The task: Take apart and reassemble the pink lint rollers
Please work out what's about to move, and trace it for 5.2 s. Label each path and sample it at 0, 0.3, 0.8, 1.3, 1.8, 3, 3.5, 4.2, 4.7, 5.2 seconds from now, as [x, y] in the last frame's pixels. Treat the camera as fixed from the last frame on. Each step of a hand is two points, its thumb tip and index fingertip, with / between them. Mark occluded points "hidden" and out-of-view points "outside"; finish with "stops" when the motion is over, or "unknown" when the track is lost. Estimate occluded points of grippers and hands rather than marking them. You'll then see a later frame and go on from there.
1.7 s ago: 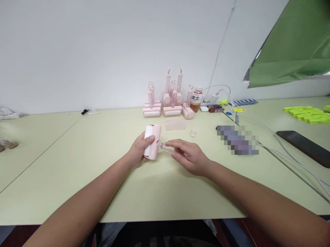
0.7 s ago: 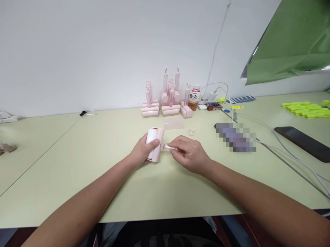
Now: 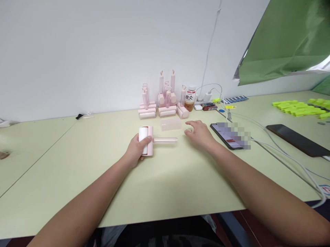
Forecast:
pink lint roller: [147, 141] [145, 140] [147, 141] [148, 142] [149, 143] [148, 143] [158, 124] [154, 131] [153, 134] [153, 136]
clear roller handle: [166, 140] [164, 138] [165, 141] [166, 141] [167, 143] [166, 143] [178, 128] [173, 133] [172, 135] [172, 136]
pink heart-shaped handle cap: [184, 133] [182, 133] [181, 139] [180, 141] [184, 142] [181, 143] [196, 132] [191, 136] [188, 138] [187, 139]
translucent roller cover: [171, 124] [171, 124] [171, 124] [171, 124] [171, 124] [171, 124] [158, 125] [139, 126] [140, 133] [141, 134]
left hand: [153, 136]/[149, 139] [150, 135]/[148, 137] [153, 136]/[149, 139] [154, 136]/[149, 139] [156, 138]/[150, 139] [154, 138]/[149, 140] [158, 132]/[157, 129] [141, 125]/[140, 125] [144, 133]/[143, 128] [144, 135]/[143, 127]
right hand: [184, 131]/[183, 126] [178, 134]/[179, 135] [172, 139]/[172, 137] [176, 137]/[170, 135] [179, 135]/[177, 138] [177, 131]/[176, 138] [193, 120]/[193, 126] [189, 124]/[188, 132] [186, 127]/[185, 135] [185, 128]/[184, 136]

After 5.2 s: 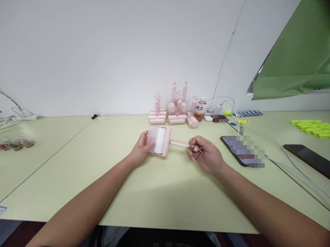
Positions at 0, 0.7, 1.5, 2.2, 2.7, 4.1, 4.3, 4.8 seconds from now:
pink lint roller: [163, 141] [163, 141] [162, 143] [161, 142] [158, 141] [170, 143] [165, 139] [158, 128]
clear roller handle: [181, 144] [181, 144] [179, 146] [178, 147] [173, 150] hidden [160, 132] [156, 116]
pink heart-shaped handle cap: [198, 149] [197, 148] [195, 150] [193, 151] [188, 159] [167, 146] [158, 126] [154, 107]
left hand: [154, 140]/[153, 132] [155, 139]/[153, 132] [160, 142]/[158, 134] [166, 153]/[157, 135] [164, 151]/[157, 135] [165, 149]/[169, 146] [161, 136]/[159, 135] [155, 119]/[154, 115]
right hand: [195, 138]/[194, 145] [195, 137]/[194, 144] [191, 140]/[191, 147] [190, 141]/[189, 147] [183, 157]/[180, 157] [185, 168]/[173, 147] [179, 169]/[171, 151] [175, 173]/[167, 162]

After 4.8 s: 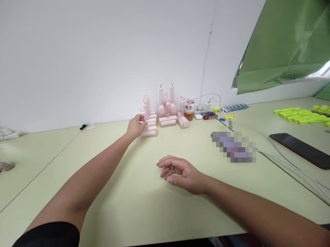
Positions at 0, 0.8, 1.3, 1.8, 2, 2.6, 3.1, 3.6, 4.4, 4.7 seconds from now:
pink lint roller frame: [161, 108] [161, 108] [161, 108] [157, 108] [160, 104] [165, 142] [166, 143] [156, 148] [148, 142] [149, 142]
clear roller handle with heart cap: [161, 95] [161, 95] [161, 95] [158, 95] [157, 87] [146, 137] [147, 138] [148, 147] [141, 148] [141, 148]
translucent roller cover: hidden hidden hidden hidden [160, 110] [177, 144] [172, 145] [165, 148] [174, 143] [172, 143]
white adhesive roll: hidden hidden hidden hidden hidden [171, 143] [172, 143] [162, 146] [152, 138] [153, 138]
left hand: [146, 123]/[145, 119] [156, 88]/[159, 78] [159, 92]/[161, 85] [156, 86]/[160, 87] [153, 75]/[158, 76] [133, 133]/[133, 130] [134, 138]/[134, 134] [147, 151]/[151, 148] [144, 149]/[144, 146] [145, 149]/[145, 146]
right hand: [167, 180]/[159, 169] [166, 178]/[159, 172] [166, 182]/[158, 177] [166, 178]/[160, 175] [165, 168]/[162, 165] [169, 154]/[167, 146] [171, 151]/[171, 143] [170, 151]/[170, 145] [187, 145]/[179, 137] [181, 145]/[176, 142]

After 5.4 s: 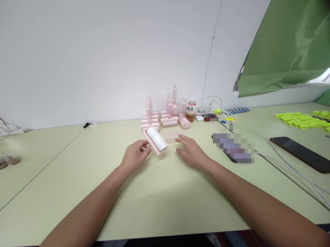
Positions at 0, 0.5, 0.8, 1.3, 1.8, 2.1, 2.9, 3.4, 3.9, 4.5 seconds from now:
pink lint roller frame: [153, 143] [171, 149] [174, 153] [163, 170] [163, 172] [165, 170] [172, 160] stops
clear roller handle with heart cap: [145, 148] [163, 176] [187, 177] [178, 189] [170, 198] [171, 195] [175, 181] stops
white adhesive roll: [157, 139] [171, 142] [167, 148] [162, 158] [162, 163] [163, 161] [156, 143] [160, 150] stops
left hand: [149, 149]/[149, 146] [172, 162]/[168, 155] [165, 157]/[163, 150] [168, 163]/[168, 157] [167, 166]/[168, 164] [167, 162]/[168, 162] [156, 151]/[149, 137] [156, 151]/[148, 144] stops
right hand: [178, 149]/[175, 141] [172, 150]/[162, 152] [168, 152]/[168, 161] [168, 159]/[168, 150] [169, 165]/[173, 159] [169, 162]/[174, 156] [180, 148]/[180, 146] [174, 151]/[169, 143] [172, 153]/[170, 146] [175, 151]/[172, 144]

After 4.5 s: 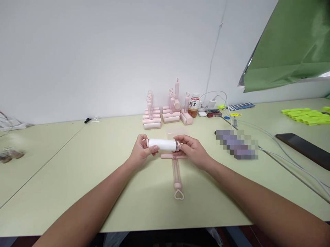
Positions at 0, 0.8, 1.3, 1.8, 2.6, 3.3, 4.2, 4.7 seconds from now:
white adhesive roll: [162, 145] [168, 146] [173, 146] [168, 160] [151, 137] [154, 139] [201, 122] [195, 127]
small pink roll end plug: [178, 145] hidden hidden hidden hidden [184, 140] stops
small pink roll end plug: [148, 143] [151, 146] [153, 148] hidden hidden [173, 143] stops
left hand: [160, 147]/[147, 140] [164, 147]/[154, 144] [151, 137]/[155, 146] unknown
right hand: [177, 147]/[174, 140] [174, 145]/[170, 149] [175, 149]/[171, 150] [171, 162]/[165, 165] [175, 147]/[173, 148] [178, 151]/[173, 144] [198, 122]/[204, 111] [192, 128]/[194, 119]

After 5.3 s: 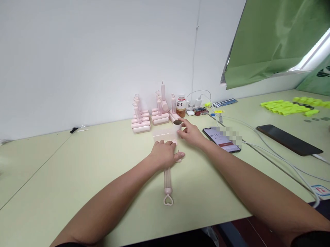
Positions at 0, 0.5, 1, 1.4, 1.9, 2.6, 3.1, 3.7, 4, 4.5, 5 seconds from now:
pink lint roller frame: [175, 158] [175, 158] [175, 158] [173, 158] [161, 165] [150, 154] [151, 163] [151, 167] [142, 152] [151, 138] [167, 144]
clear roller handle with heart cap: [168, 183] [168, 183] [168, 183] [168, 192] [170, 199] [167, 174] [160, 162] [161, 165] [159, 157] [160, 162] [159, 175]
left hand: [185, 153]/[176, 149] [183, 151]/[172, 150] [181, 153]/[170, 154] [179, 163]/[176, 160] [162, 170]/[157, 173] [155, 155]/[150, 160] [152, 153]/[151, 160] [159, 163]/[159, 166] [148, 147]/[147, 149] [148, 141]/[147, 144] [161, 148]/[161, 146]
right hand: [179, 131]/[177, 120] [179, 132]/[177, 119] [183, 129]/[182, 116] [189, 124]/[189, 115] [169, 150]/[160, 149] [161, 155]/[156, 155] [167, 168]/[160, 163] [166, 170]/[164, 170] [163, 164]/[168, 162] [164, 163]/[165, 161] [163, 176]/[163, 168]

